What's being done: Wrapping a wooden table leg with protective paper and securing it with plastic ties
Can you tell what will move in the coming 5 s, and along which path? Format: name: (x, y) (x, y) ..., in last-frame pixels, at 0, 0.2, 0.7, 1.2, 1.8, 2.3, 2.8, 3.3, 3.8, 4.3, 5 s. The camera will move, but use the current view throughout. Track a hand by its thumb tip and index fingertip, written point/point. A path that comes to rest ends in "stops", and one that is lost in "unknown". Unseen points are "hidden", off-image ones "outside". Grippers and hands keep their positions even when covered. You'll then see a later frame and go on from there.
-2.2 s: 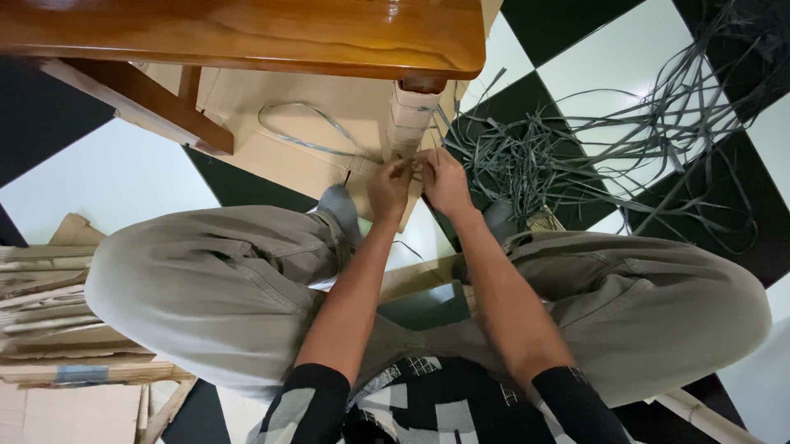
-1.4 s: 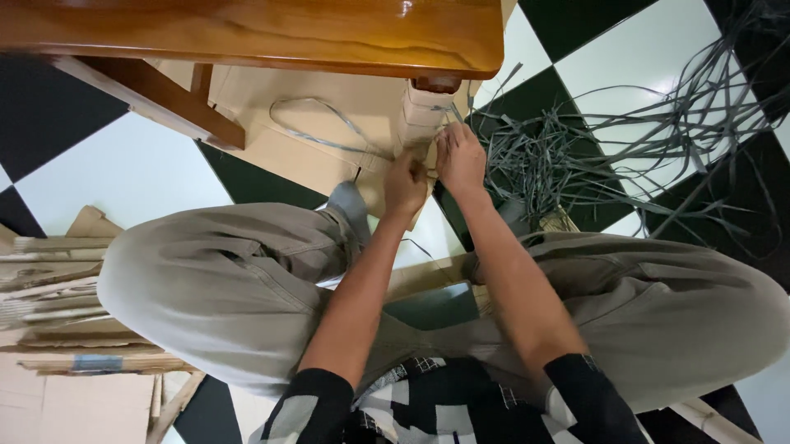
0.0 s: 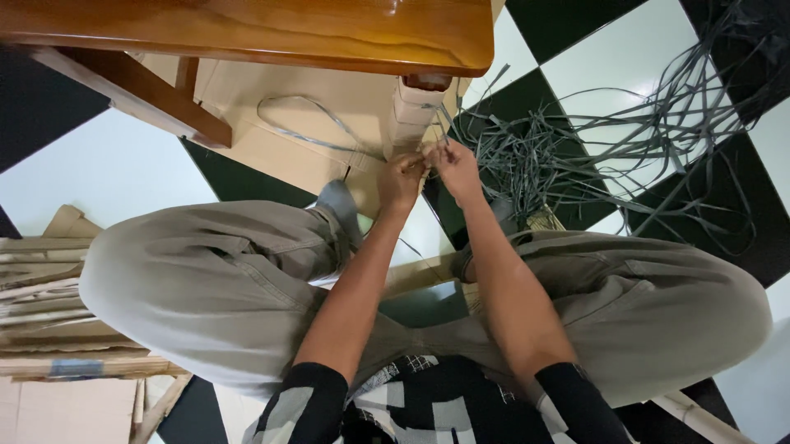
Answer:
right hand: (434, 147)/(432, 161) (434, 148)/(438, 164) (429, 146)/(430, 162) (430, 154)/(420, 149) (426, 153)/(423, 154) (428, 148)/(431, 157) (424, 154)/(418, 149) stops

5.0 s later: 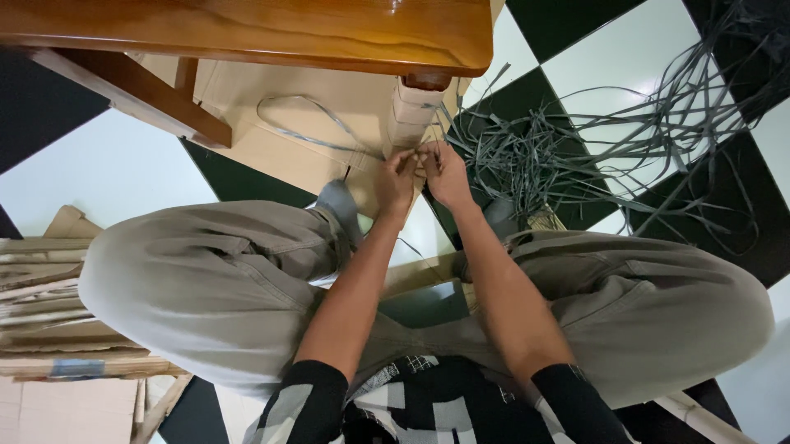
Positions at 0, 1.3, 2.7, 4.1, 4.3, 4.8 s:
long grey plastic tie: (354, 139) (352, 140) (378, 161) (370, 210) (371, 209) (373, 216)
small thin cutting blade: (437, 157) (434, 157) (436, 200) (436, 205) (452, 199) hidden
left hand: (415, 156)/(417, 154) (419, 153)/(421, 164) (412, 184)/(406, 182) (419, 225)/(422, 222) (425, 229)/(418, 235) (439, 253)/(425, 249)
right hand: (424, 153)/(419, 151) (433, 158)/(429, 162) (434, 205)/(434, 197) (436, 202)/(440, 202) (451, 198)/(457, 207) (468, 199)/(472, 196)

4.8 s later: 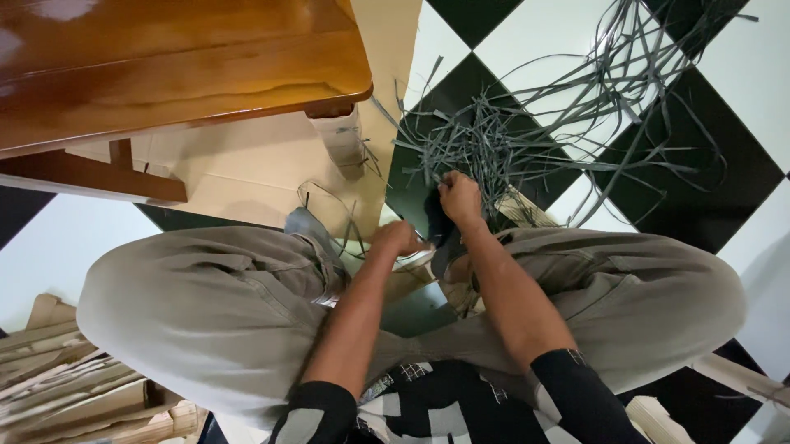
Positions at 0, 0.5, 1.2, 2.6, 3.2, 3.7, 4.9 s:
long grey plastic tie: (353, 224) (382, 232) (387, 180) (362, 238) (371, 239) (368, 237) (374, 188)
left hand: (424, 246)/(412, 244) (409, 181)/(408, 183) (376, 178)/(376, 182) (373, 174)/(336, 156) (344, 204)/(346, 196) (342, 194)/(341, 194) (382, 178)/(377, 183)
right hand: (442, 187)/(446, 183) (411, 194)/(409, 195) (458, 164)/(460, 168) (419, 164)/(417, 166) (392, 172)/(392, 179) (377, 166)/(385, 175) (385, 195)/(384, 199)

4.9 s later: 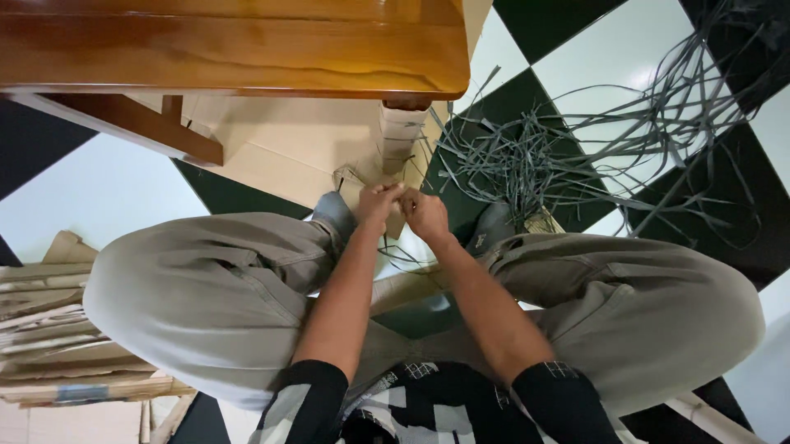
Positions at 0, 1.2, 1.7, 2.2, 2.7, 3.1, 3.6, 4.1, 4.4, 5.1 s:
small thin cutting blade: hidden (413, 183) (416, 187) (420, 187) (421, 187) (421, 187) (420, 188) (424, 191) stops
left hand: (403, 184)/(397, 187) (405, 202)/(405, 198) (401, 193)/(402, 189) (399, 189)/(396, 195) (400, 187)/(401, 183) (400, 195)/(401, 188) (397, 194)/(398, 193) (388, 179)/(384, 181) (390, 188)/(388, 191) (405, 192)/(405, 193)
right hand: (406, 202)/(403, 206) (402, 182)/(399, 178) (408, 187)/(409, 187) (404, 185)/(410, 189) (408, 185)/(416, 192) (406, 184)/(410, 185) (405, 189)/(409, 191) (413, 182)/(422, 179) (415, 170)/(421, 173) (419, 181)/(424, 186)

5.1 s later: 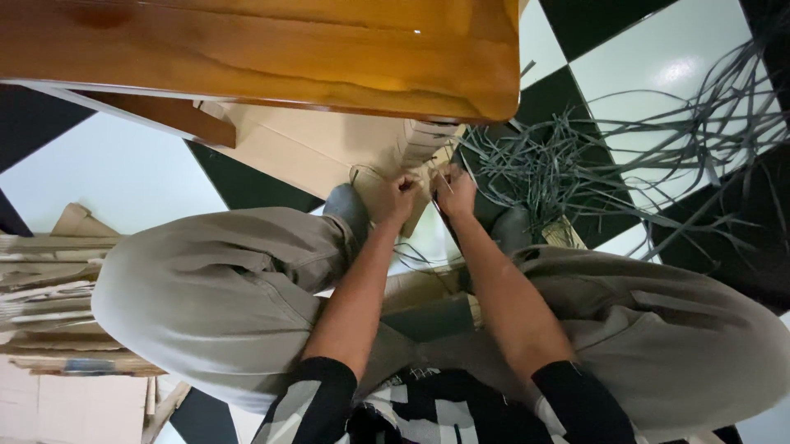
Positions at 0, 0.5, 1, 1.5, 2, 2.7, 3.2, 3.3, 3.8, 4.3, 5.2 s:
right hand: (436, 174)/(441, 180) (421, 185)/(423, 189) (424, 178)/(425, 181) (423, 175)/(428, 183) (427, 180)/(428, 176) stops

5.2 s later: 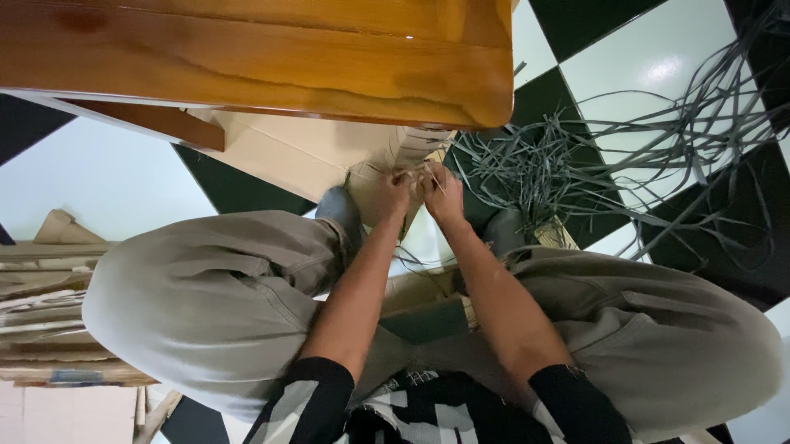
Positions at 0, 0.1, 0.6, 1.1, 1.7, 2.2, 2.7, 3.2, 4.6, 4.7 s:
varnished wooden table: (264, 54) (264, 54) (264, 54) (264, 54) (264, 54) (264, 54) (264, 54) (264, 54) outside outside
long grey plastic tie: (415, 175) (414, 175) (415, 177) (421, 179) (419, 178) (420, 190) (406, 260) (390, 267) stops
left hand: (410, 175)/(407, 177) (409, 176)/(405, 180) (411, 176)/(405, 179) (420, 168)/(421, 176) (417, 167)/(410, 180) (419, 185)/(414, 179) (447, 248)/(443, 245) (370, 141)/(370, 151) (156, 76)/(101, 42) (167, 70)/(117, 41)
right hand: (421, 176)/(426, 175) (424, 177)/(430, 176) (423, 178)/(432, 179) (426, 180)/(432, 185) (422, 184)/(427, 189) (429, 193)/(429, 193) (437, 192)/(436, 191) (506, 102)/(498, 107) outside outside

